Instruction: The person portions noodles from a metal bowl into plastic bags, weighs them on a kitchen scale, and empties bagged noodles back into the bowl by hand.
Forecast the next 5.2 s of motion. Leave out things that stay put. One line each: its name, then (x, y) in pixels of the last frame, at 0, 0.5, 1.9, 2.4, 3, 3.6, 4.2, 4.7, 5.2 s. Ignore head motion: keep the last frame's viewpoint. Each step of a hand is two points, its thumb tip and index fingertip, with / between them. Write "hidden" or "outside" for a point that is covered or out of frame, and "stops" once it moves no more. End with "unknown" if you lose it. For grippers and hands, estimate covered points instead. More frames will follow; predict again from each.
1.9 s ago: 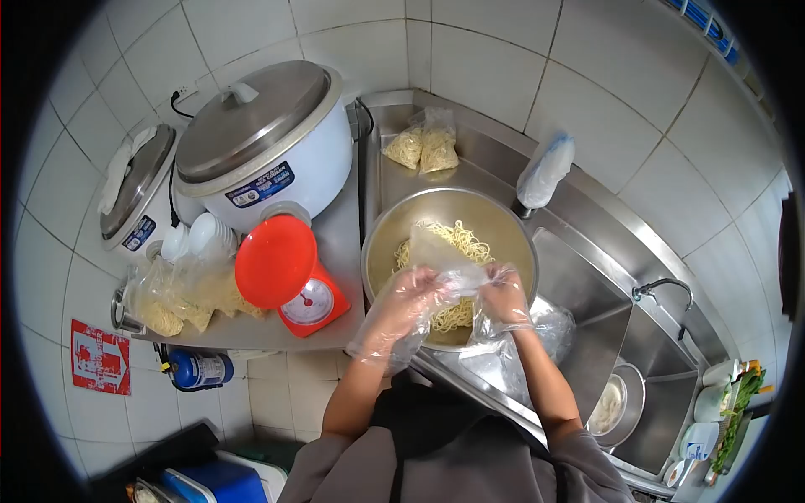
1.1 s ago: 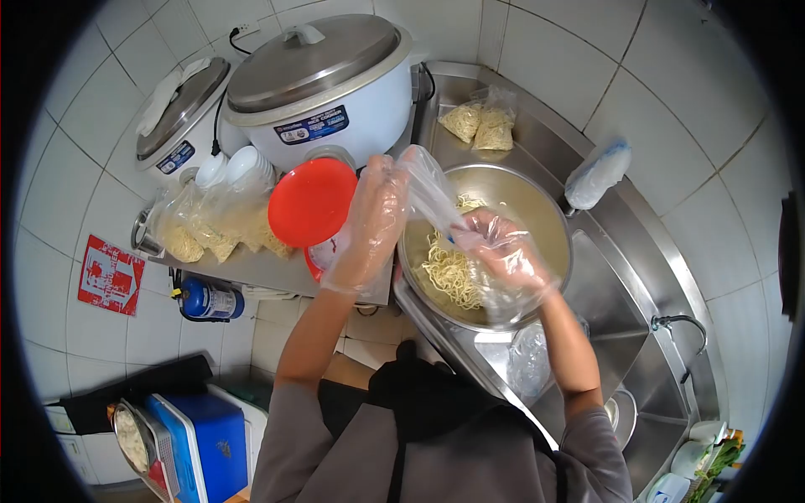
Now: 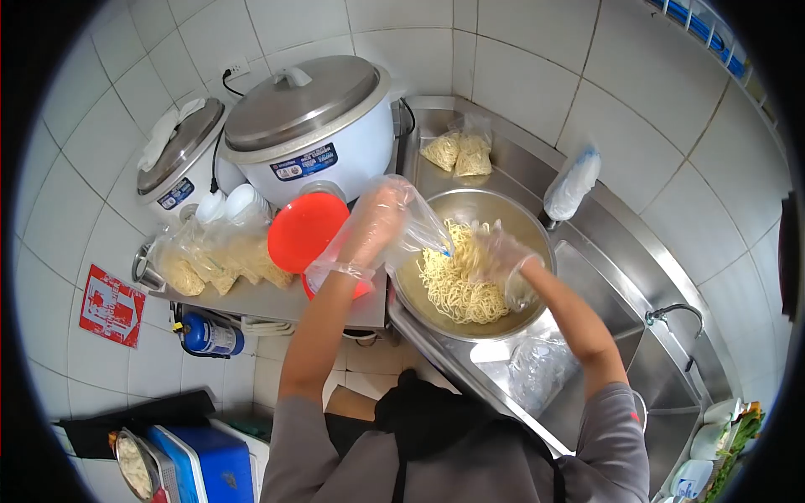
clear plastic bag: (420, 224) (426, 198) (424, 220) (420, 217) (419, 202) (425, 179) (432, 184) (423, 173) (465, 208)
pile of yellow noodles: (463, 279) (477, 254) (473, 291) (480, 292) (494, 287) (484, 261) (472, 282) (470, 278) (483, 280)
left hand: (400, 201)/(408, 193) (397, 189)/(397, 174) (406, 231)/(400, 218) (404, 230)/(393, 213) (400, 219)/(388, 203) (394, 206)/(383, 188) (409, 201)/(396, 184) (402, 182)/(395, 165) (450, 230)/(467, 202)
right hand: (490, 258)/(476, 235) (522, 194)/(524, 162) (461, 261)/(471, 253) (461, 270)/(455, 262) (470, 282)/(461, 267) (501, 172)/(511, 146) (483, 280)/(479, 254) (565, 78)/(557, 65) (499, 263)/(493, 235)

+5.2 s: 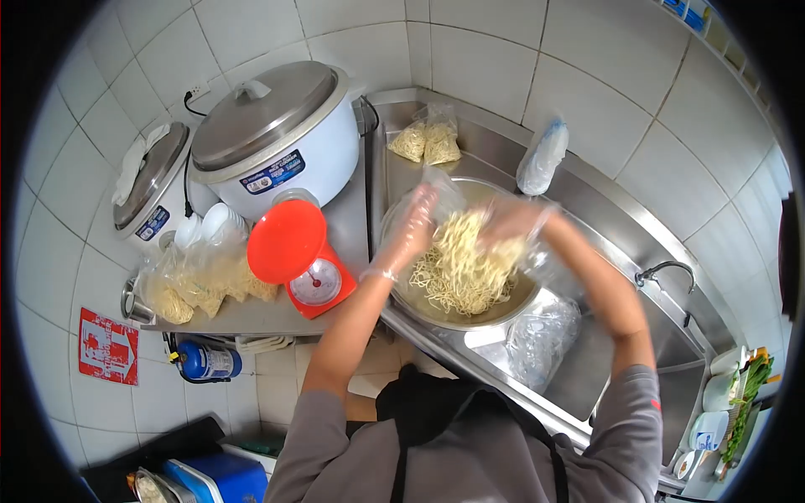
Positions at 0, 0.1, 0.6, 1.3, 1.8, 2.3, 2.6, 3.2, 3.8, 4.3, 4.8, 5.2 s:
clear plastic bag: (436, 195) (458, 205) (472, 217) (437, 227) (448, 218) (441, 269) (426, 261) (420, 259) stops
pile of yellow noodles: (465, 264) (466, 277) (468, 282) (468, 263) (459, 273) stops
left hand: (425, 219)/(437, 189) (436, 240)/(460, 211) (455, 247)/(467, 204) (456, 196)/(433, 157) (447, 195)/(450, 158) (434, 259)/(429, 218) (415, 250)/(404, 214) (407, 250)/(399, 217) (407, 255)/(398, 217) (404, 260)/(393, 220) (408, 259)/(397, 221) (409, 258)/(402, 219)
right hand: (478, 244)/(468, 218) (469, 260)/(466, 242) (468, 229)/(466, 219) (450, 261)/(448, 249) (475, 156)/(474, 160) (464, 277)/(457, 231) (463, 245)/(456, 227) (434, 261)/(433, 231) (433, 231)/(437, 218) (449, 218)/(445, 216) (419, 145)/(417, 138) (394, 135)/(395, 129)

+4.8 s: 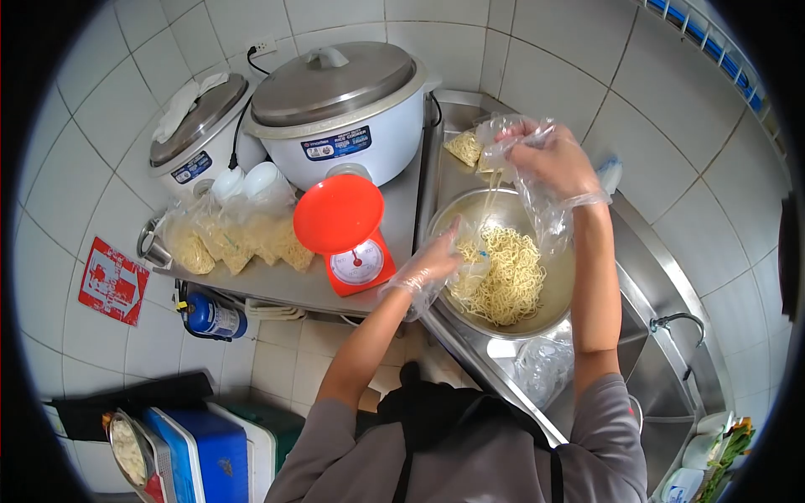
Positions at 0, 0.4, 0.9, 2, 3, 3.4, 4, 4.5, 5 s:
clear plastic bag: (468, 264) (468, 264) (472, 257) (474, 256) (337, 194) (324, 196) (329, 185) stops
left hand: (458, 258)/(453, 219) (461, 257)/(460, 218) (462, 247)/(462, 209) (464, 251)/(460, 215) (311, 144)/(306, 104) (290, 162)/(279, 132) (300, 157)/(298, 139) (270, 173)/(276, 151) (279, 165)/(283, 142)
right hand: (514, 152)/(509, 145) (493, 137)/(489, 131) (487, 222)/(488, 219) (517, 186)/(520, 184) (370, 98)/(374, 96) (329, 127)/(333, 116) (413, 129)/(418, 115) (546, 211)/(547, 208) (591, 68)/(592, 63)

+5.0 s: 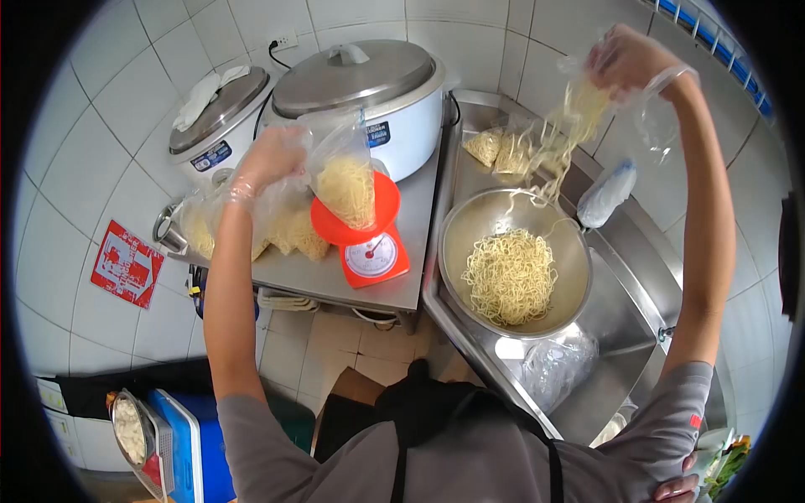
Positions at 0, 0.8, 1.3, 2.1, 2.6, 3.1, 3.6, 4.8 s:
left hand: (299, 155)/(303, 133) (308, 151)/(311, 119) (302, 144)/(315, 118) (305, 141)/(319, 112) (303, 137)/(304, 111) (285, 135)/(280, 110) (329, 127)/(321, 124) (301, 147)/(312, 106)
right hand: (604, 71)/(605, 66) outside (333, 98)/(331, 89) (352, 138)/(371, 128) (369, 56)/(381, 55) (509, 265)/(523, 261) (557, 108)/(562, 113) (282, 13)/(299, 17)

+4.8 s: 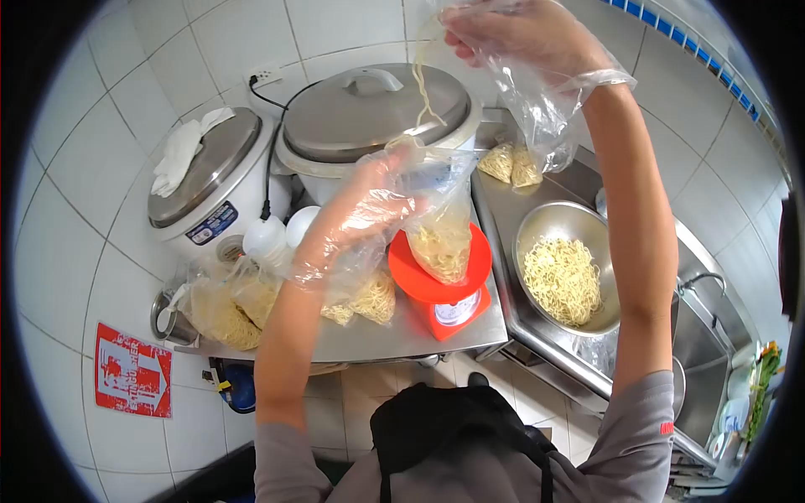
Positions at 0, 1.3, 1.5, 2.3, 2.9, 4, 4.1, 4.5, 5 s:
clear plastic bag: (439, 224) (458, 232) stops
left hand: (425, 203)/(405, 147) (427, 177)/(376, 152) (430, 186)/(383, 159) (431, 198)/(381, 172) (391, 241)/(343, 211) (470, 197)/(431, 149) (471, 201)/(435, 152) (470, 205)/(435, 152) (578, 207)/(523, 156)
right hand: (455, 13)/(458, 27) (585, 271)/(590, 269) (601, 239)/(605, 236) (641, 172)/(634, 171) (435, 92)/(434, 90) (535, 302)/(539, 291) (544, 296)/(550, 285) (612, 184)/(605, 170) (620, 35)/(610, 27)

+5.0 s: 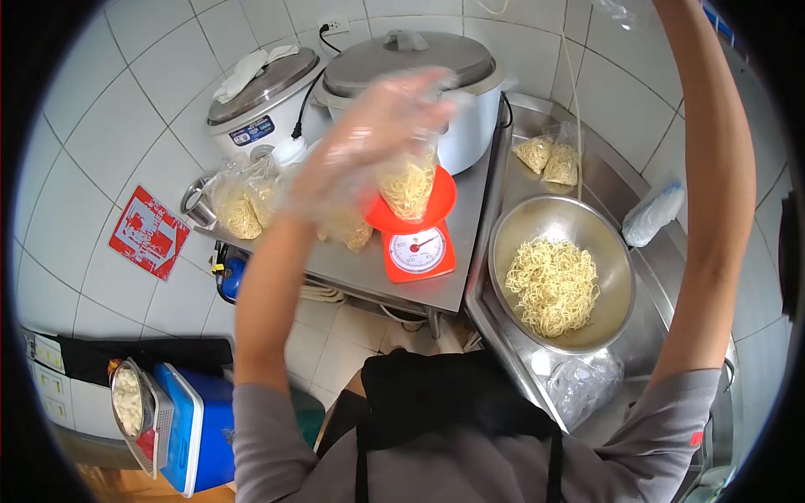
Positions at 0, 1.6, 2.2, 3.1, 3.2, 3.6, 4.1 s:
clear plastic bag: (407, 182) (407, 182) (407, 182) (407, 182) (407, 182) (477, 118) (542, 164)
left hand: (461, 118)/(441, 83) (455, 275)/(454, 251) (402, 254)/(414, 217) (397, 91)/(373, 56) (407, 104)/(382, 70) (493, 56)/(477, 54) (547, 135)/(540, 132)
right hand: outside outside outside (506, 49)/(518, 50) (522, 61)/(533, 59) (619, 129)/(618, 130) (660, 259)/(657, 259)

